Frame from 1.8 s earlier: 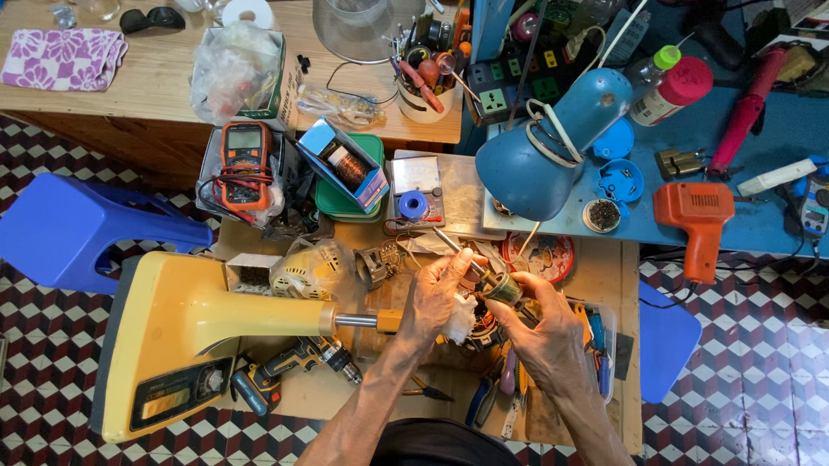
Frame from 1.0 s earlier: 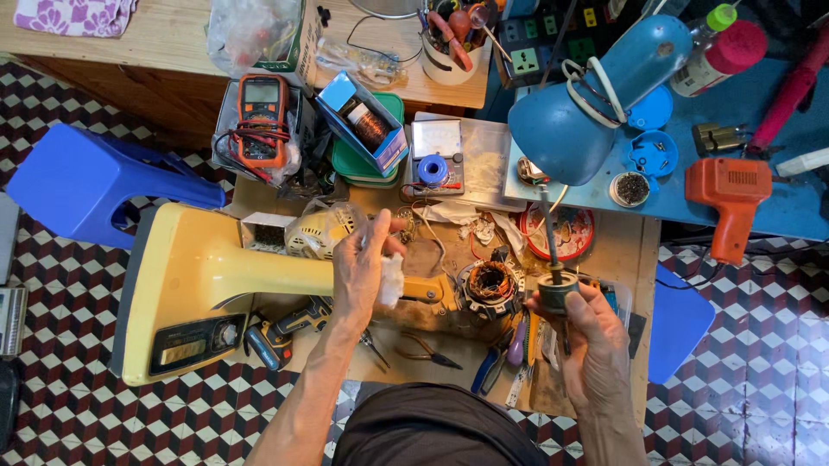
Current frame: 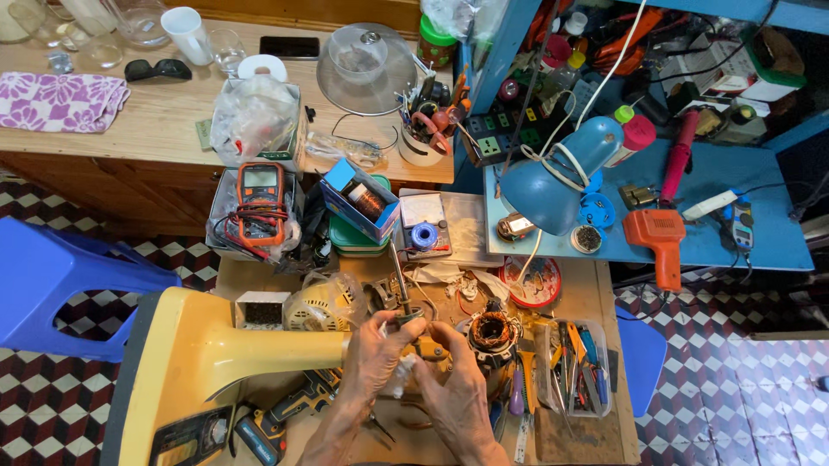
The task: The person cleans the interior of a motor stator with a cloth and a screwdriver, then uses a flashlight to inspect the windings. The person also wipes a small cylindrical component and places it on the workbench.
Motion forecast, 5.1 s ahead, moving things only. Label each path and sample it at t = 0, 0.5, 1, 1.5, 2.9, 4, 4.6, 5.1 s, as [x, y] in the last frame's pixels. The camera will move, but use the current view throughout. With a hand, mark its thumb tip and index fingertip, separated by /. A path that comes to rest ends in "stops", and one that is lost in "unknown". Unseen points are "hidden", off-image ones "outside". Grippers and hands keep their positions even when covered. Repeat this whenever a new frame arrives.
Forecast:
metal motor rotor with shaft: [407, 322] [417, 261] [383, 266] [430, 256] [439, 237] [438, 241] [424, 236] [427, 238]
small blue solder spool: [424, 236] [424, 236] [415, 240] [448, 269] [447, 242] [447, 236] [454, 246] [457, 248]
left hand: [420, 322]/[410, 320] [424, 274]/[401, 259] [392, 282]/[368, 271] [437, 275]/[416, 257] [431, 257]/[429, 238] [427, 265]/[426, 240] [423, 257]/[410, 235] [423, 259]/[412, 233]
right hand: [419, 359]/[438, 326] [504, 346]/[521, 322] [413, 260]/[408, 221] [437, 285]/[450, 263] [427, 248]/[447, 236] [427, 251]/[454, 224] [433, 252]/[458, 240] [434, 254]/[462, 245]

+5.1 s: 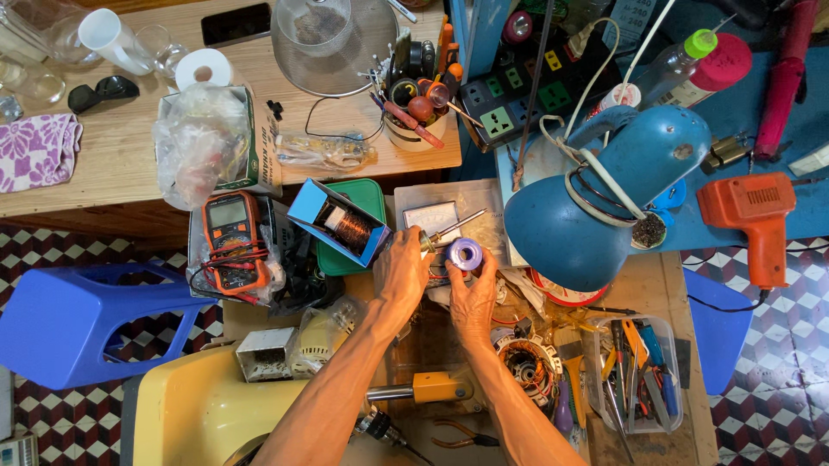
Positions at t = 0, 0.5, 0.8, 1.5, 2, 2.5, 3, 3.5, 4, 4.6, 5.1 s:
metal motor rotor with shaft: [427, 241] [427, 241] [428, 239] [429, 238] [427, 240] [404, 226] stops
crumpled white cloth: hidden hidden hidden hidden hidden [416, 306] [458, 391] [476, 397] [451, 387] [468, 393] [460, 391]
small blue solder spool: [465, 255] [467, 256] [480, 260] [485, 253] [466, 243] stops
blue desk lamp: [601, 197] [601, 197] [601, 197] [601, 197] [601, 197] [601, 197] [601, 197] [601, 197] [601, 197] [544, 192] [530, 180]
left hand: [433, 253]/[417, 223] [434, 252]/[414, 221] [437, 252]/[419, 225] [436, 254]/[420, 224] [433, 257]/[418, 221] [437, 298]/[428, 286] [444, 376]/[467, 356] [456, 374]/[470, 359] [429, 369]/[439, 347] [446, 367]/[462, 347] [438, 367]/[453, 350]
right hand: [444, 251]/[478, 231] [446, 252]/[477, 231] [460, 255]/[493, 239] [470, 244]/[508, 234] [467, 299]/[500, 278] [454, 393]/[464, 352] [466, 394]/[462, 368] [464, 400]/[467, 368] [599, 143]/[655, 29] [526, 143]/[578, 100] [521, 151]/[580, 117]

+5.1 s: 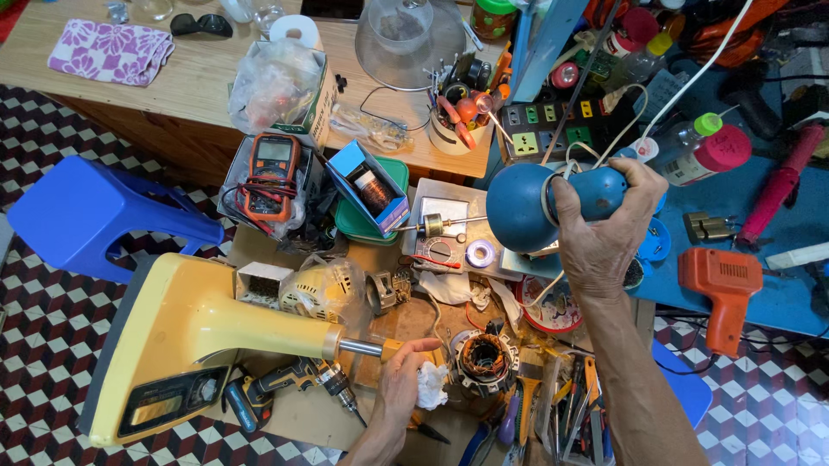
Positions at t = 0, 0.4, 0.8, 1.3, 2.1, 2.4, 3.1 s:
crumpled white cloth: [431, 386] [440, 381] [440, 361] [423, 297] [341, 321] outside [56, 397]
blue desk lamp: [554, 203] [558, 201] [564, 195] [545, 170] [545, 170] hidden hidden
left hand: [419, 358]/[436, 349] [425, 352]/[444, 347] [428, 342]/[437, 333] [421, 297]/[418, 278] [224, 410]/[300, 353] outside [36, 426]/[26, 425]
right hand: [552, 185]/[609, 172] [571, 186]/[627, 172] [582, 171]/[643, 149] [461, 296]/[440, 281] [357, 331]/[357, 308] outside [92, 402]/[88, 396]

